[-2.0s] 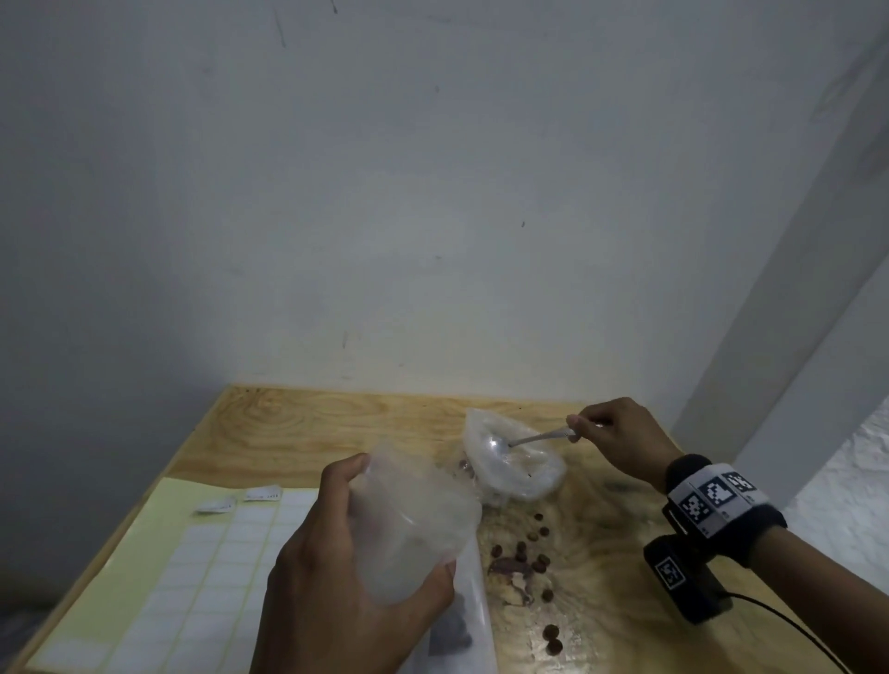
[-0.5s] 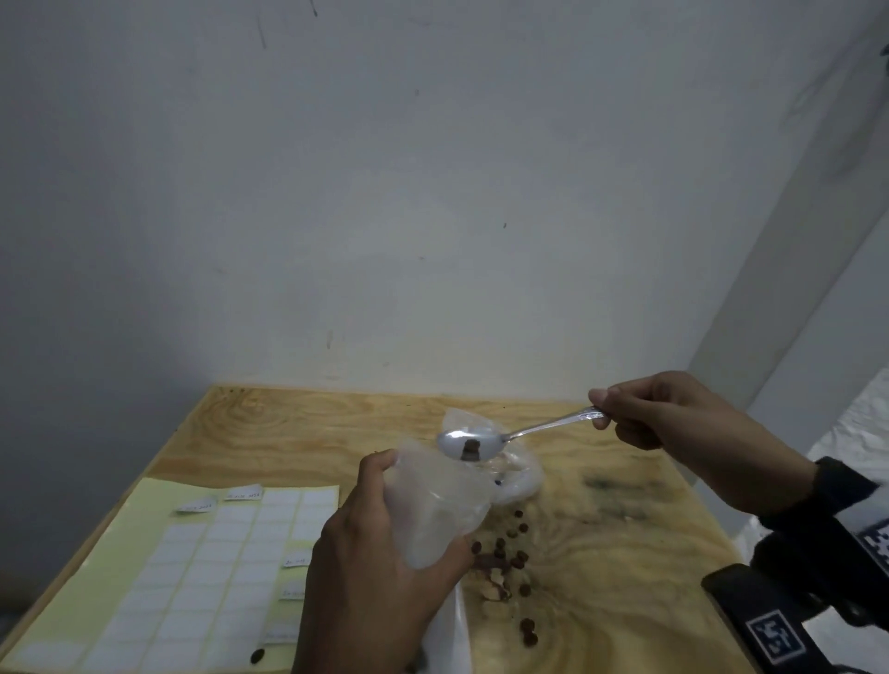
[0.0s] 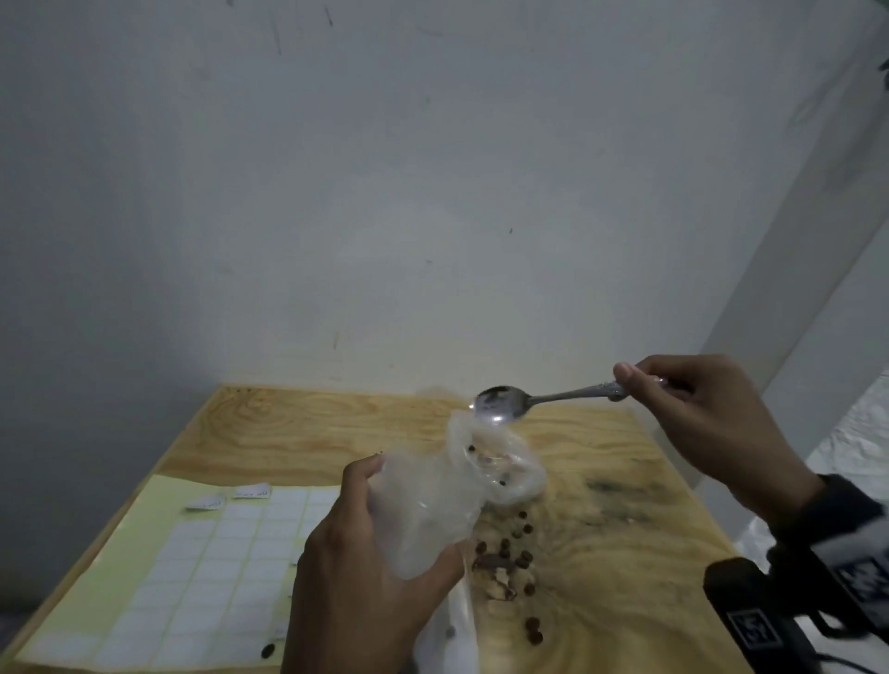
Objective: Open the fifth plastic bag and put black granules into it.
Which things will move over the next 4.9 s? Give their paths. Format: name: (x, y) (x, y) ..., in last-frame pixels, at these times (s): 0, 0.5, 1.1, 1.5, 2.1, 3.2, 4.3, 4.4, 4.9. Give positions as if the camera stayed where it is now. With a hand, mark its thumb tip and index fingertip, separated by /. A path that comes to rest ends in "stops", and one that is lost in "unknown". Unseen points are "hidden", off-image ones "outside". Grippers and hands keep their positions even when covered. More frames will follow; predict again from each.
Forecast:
frosted zip pouch: (417, 542) (366, 554) (369, 552) (365, 553) (333, 558) (353, 561) (363, 553) stops
metal spoon: (563, 396) (540, 446) (509, 443) (477, 433) (515, 432) (500, 454) (479, 472) (477, 475) (506, 463)
thin plastic granule bag with rolled rim: (497, 461) (497, 461) (497, 461) (497, 461) (482, 457) (481, 482) (462, 497) (459, 502) (481, 492)
left hand: (473, 564)/(405, 459) (423, 579)/(357, 463) (431, 566)/(364, 459) (420, 574)/(354, 465) (389, 591)/(326, 468) (412, 578)/(347, 464) (420, 574)/(352, 458) (421, 571)/(352, 457) (421, 563)/(355, 455)
right hand: (616, 366)/(613, 404) (564, 407)/(572, 434) (554, 413)/(554, 442) (499, 422)/(507, 436) (549, 403)/(553, 427) (534, 426)/(534, 443) (514, 447)/(516, 472) (507, 450)/(510, 475) (545, 443)/(544, 470)

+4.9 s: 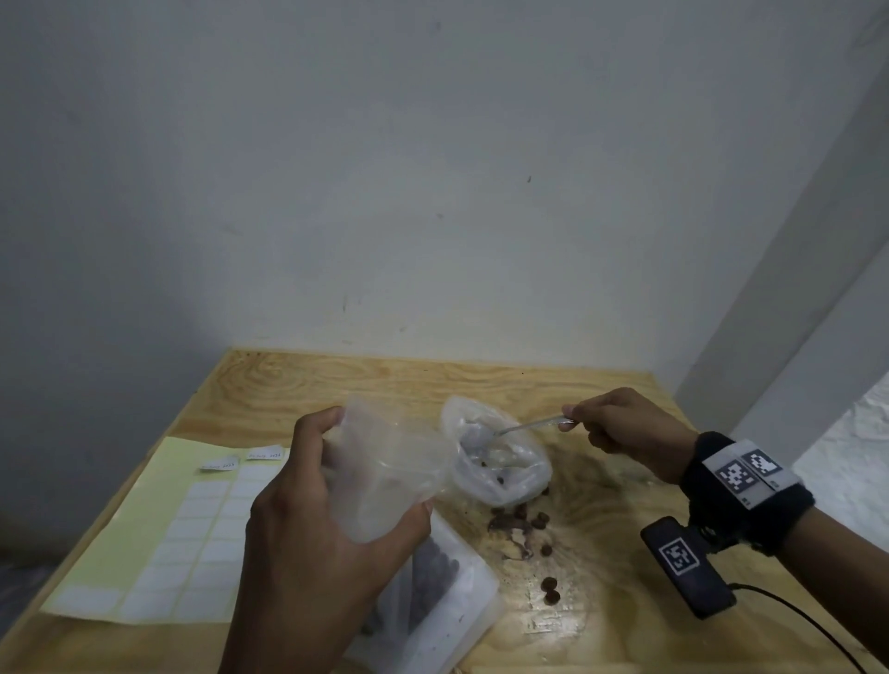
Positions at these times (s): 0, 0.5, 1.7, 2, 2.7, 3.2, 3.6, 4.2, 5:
frosted zip pouch: (381, 510) (406, 510) (401, 516) (395, 515) (395, 523) (388, 528) (392, 526) (393, 531) (413, 523)
metal spoon: (522, 425) (581, 416) (568, 431) (567, 434) (565, 430) (560, 431) (558, 432) (543, 422) (557, 418)
thin plastic granule bag with rolled rim: (497, 454) (555, 448) (553, 449) (552, 446) (555, 439) (554, 440) (551, 441) (534, 434) (540, 428)
left hand: (438, 525)/(366, 415) (464, 529)/(388, 414) (458, 537)/(384, 417) (454, 536)/(378, 417) (460, 550)/(381, 420) (456, 548)/(376, 423) (461, 547)/(379, 421) (460, 557)/(380, 425) (475, 545)/(398, 417)
right hand: (563, 405)/(561, 433) (635, 395)/(653, 422) (586, 395)/(631, 426) (573, 422)/(637, 438) (574, 420)/(589, 426) (570, 424)/(572, 407) (575, 425)/(569, 416) (571, 414)/(567, 416) (578, 415)/(589, 424)

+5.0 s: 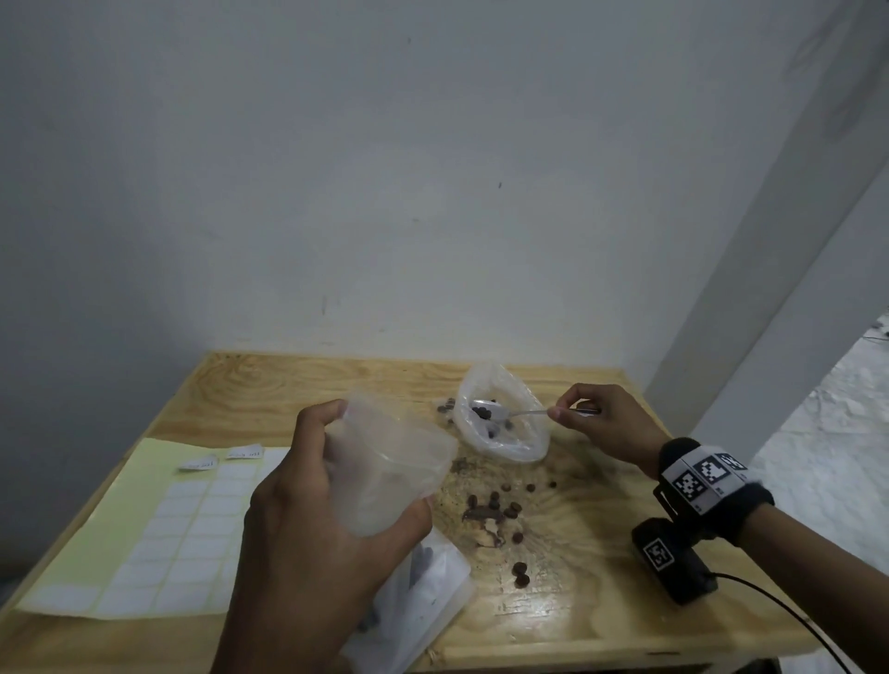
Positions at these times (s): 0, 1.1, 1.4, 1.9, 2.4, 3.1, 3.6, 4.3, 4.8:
frosted zip pouch: (382, 506) (426, 512) (396, 522) (358, 509) (350, 509) (340, 516) (315, 518) (320, 523) (336, 528)
metal spoon: (529, 413) (569, 356) (545, 408) (500, 413) (479, 415) (457, 404) (455, 400) (514, 410) (521, 426)
thin plastic granule bag with rolled rim: (501, 416) (501, 416) (501, 416) (488, 421) (460, 421) (428, 413) (429, 417) (463, 434) (468, 436)
left hand: (439, 523)/(369, 409) (492, 518)/(410, 417) (454, 531)/(381, 420) (412, 526)/(344, 415) (407, 527)/(339, 415) (393, 533)/(328, 423) (376, 540)/(308, 423) (377, 539)/(311, 424) (392, 544)/(324, 430)
right hand: (549, 410)/(559, 418) (610, 352)/(618, 368) (563, 394)/(579, 405) (521, 396)/(521, 391) (499, 402)/(493, 390) (477, 393)/(475, 398) (482, 390)/(465, 378) (533, 395)/(539, 395) (534, 413)/(541, 411)

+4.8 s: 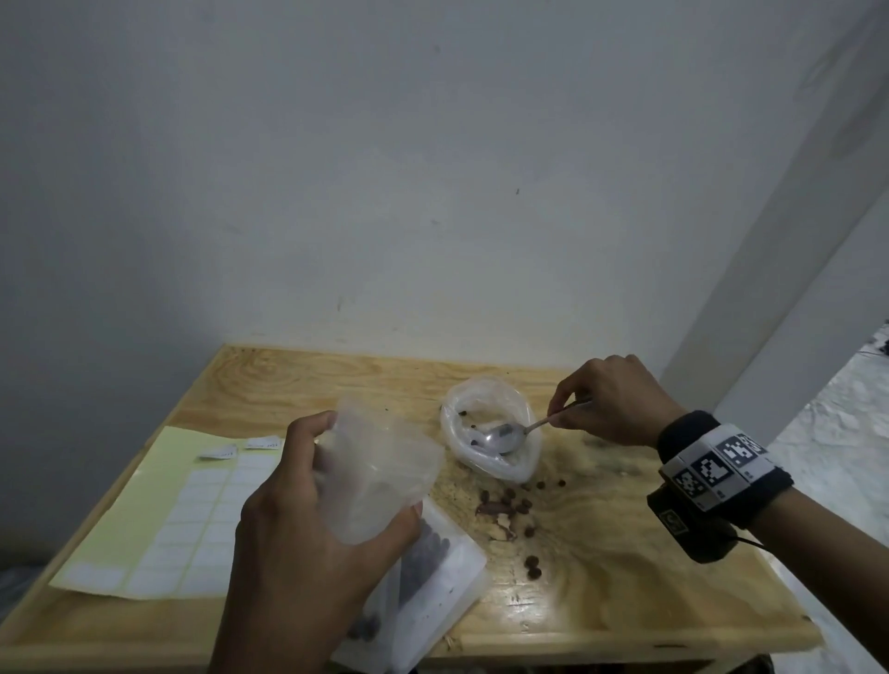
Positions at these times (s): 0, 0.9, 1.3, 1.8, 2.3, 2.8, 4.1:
frosted zip pouch: (372, 511) (374, 508) (375, 509) (339, 511) (334, 516) (329, 518) (349, 514)
metal spoon: (533, 425) (545, 427) (504, 424) (480, 429) (473, 437) (462, 440) (479, 402)
thin plastic granule bag with rolled rim: (490, 431) (499, 442) (489, 437) (469, 446) (470, 450) (457, 460) (456, 424)
left hand: (427, 527)/(358, 420) (430, 524)/(360, 418) (432, 526)/(363, 419) (396, 523)/(331, 417) (389, 524)/(322, 420) (389, 525)/(318, 424) (407, 527)/(344, 418)
right hand: (546, 413)/(553, 411) (565, 423)/(569, 429) (514, 410)/(517, 408) (489, 413)/(453, 384) (472, 416)/(440, 382) (468, 425)/(443, 404) (486, 395)/(500, 397)

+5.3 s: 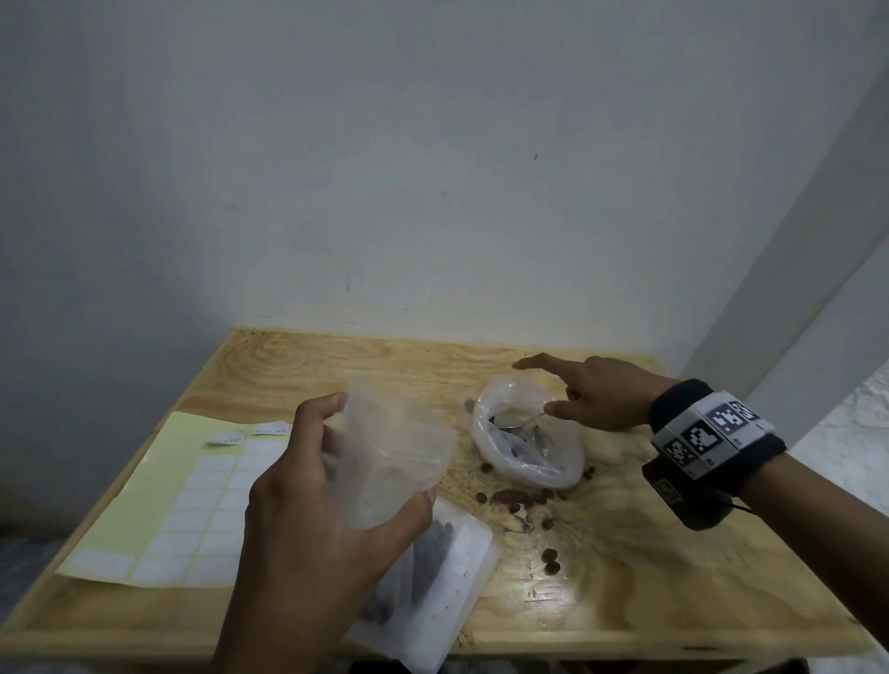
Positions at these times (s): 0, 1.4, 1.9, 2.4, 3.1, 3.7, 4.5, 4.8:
frosted zip pouch: (382, 497) (374, 504) (389, 499) (396, 503) (457, 525) (475, 534) (434, 463) (442, 463)
metal spoon: (533, 420) (533, 430) (571, 433) (585, 458) (651, 426) (588, 393) (600, 467) (579, 421)
thin plastic granule bag with rolled rim: (526, 435) (529, 455) (562, 465) (571, 477) (582, 485) (582, 485) (582, 485) (582, 454)
left hand: (441, 514)/(367, 405) (432, 525)/(358, 401) (458, 518)/(375, 393) (455, 525)/(382, 404) (524, 515)/(439, 408) (548, 510)/(467, 403) (492, 409)/(388, 359) (496, 412)/(395, 361)
right hand: (538, 402)/(515, 360) (543, 417)/(523, 384) (577, 425)/(546, 391) (591, 451)/(590, 425) (667, 415)/(692, 418) (605, 387)/(620, 376) (616, 452)/(629, 451) (586, 411)/(602, 408)

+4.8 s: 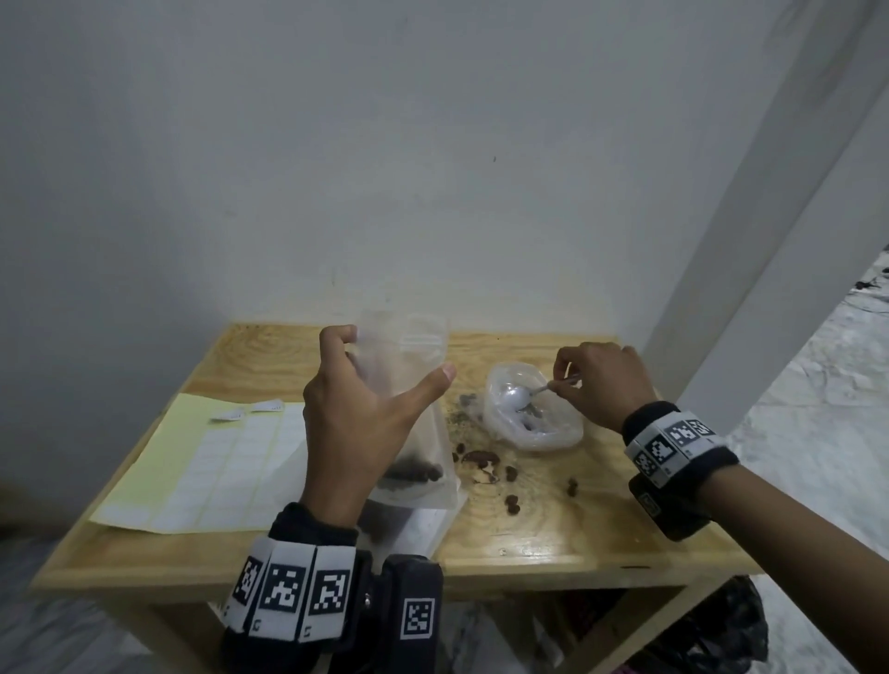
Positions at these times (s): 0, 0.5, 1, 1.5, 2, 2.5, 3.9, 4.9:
frosted zip pouch: (410, 411) (420, 419) (460, 418) (458, 520) (456, 551) (437, 579) (391, 486) (419, 454)
stack of frosted zip pouches: (420, 517) (420, 517) (420, 517) (420, 517) (420, 517) (420, 517) (420, 517) (420, 473)
left hand: (451, 367)/(370, 332) (482, 391)/(387, 334) (513, 399)/(427, 339) (431, 424)/(421, 439) (442, 449)/(433, 450) (398, 468)/(390, 492) (307, 453)/(276, 522) (384, 427)/(364, 459)
right hand: (546, 381)/(559, 378) (553, 343)/(546, 347) (503, 367)/(499, 381) (491, 420)/(478, 418) (481, 456)/(487, 462) (504, 480)/(501, 502) (371, 426)/(386, 429) (441, 434)/(465, 444)

